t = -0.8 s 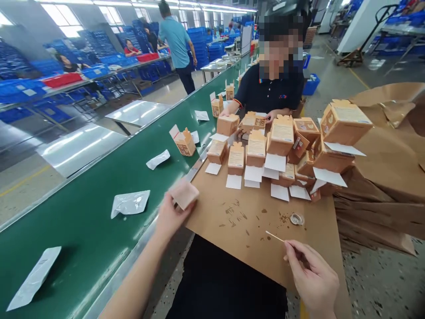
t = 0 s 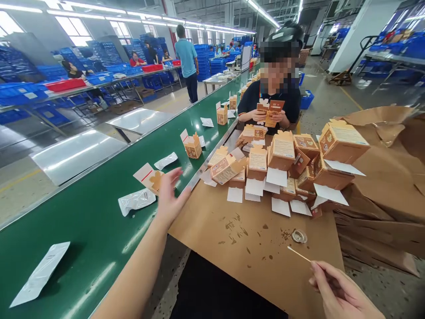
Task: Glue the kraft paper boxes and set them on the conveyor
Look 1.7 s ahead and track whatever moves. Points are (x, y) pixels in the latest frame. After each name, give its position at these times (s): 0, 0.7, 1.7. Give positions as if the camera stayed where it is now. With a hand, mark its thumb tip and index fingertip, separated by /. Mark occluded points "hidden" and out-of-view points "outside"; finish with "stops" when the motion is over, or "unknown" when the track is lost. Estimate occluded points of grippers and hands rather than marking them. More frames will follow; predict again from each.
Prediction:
kraft paper box: (226, 168) (217, 207) (226, 215)
thin wooden glue stick: (300, 255) (320, 247) (245, 251)
left hand: (190, 187)/(179, 173) (218, 209)/(213, 200) (231, 221)/(223, 211)
right hand: (313, 260)/(313, 266) (335, 256)/(324, 258) (245, 246)/(239, 257)

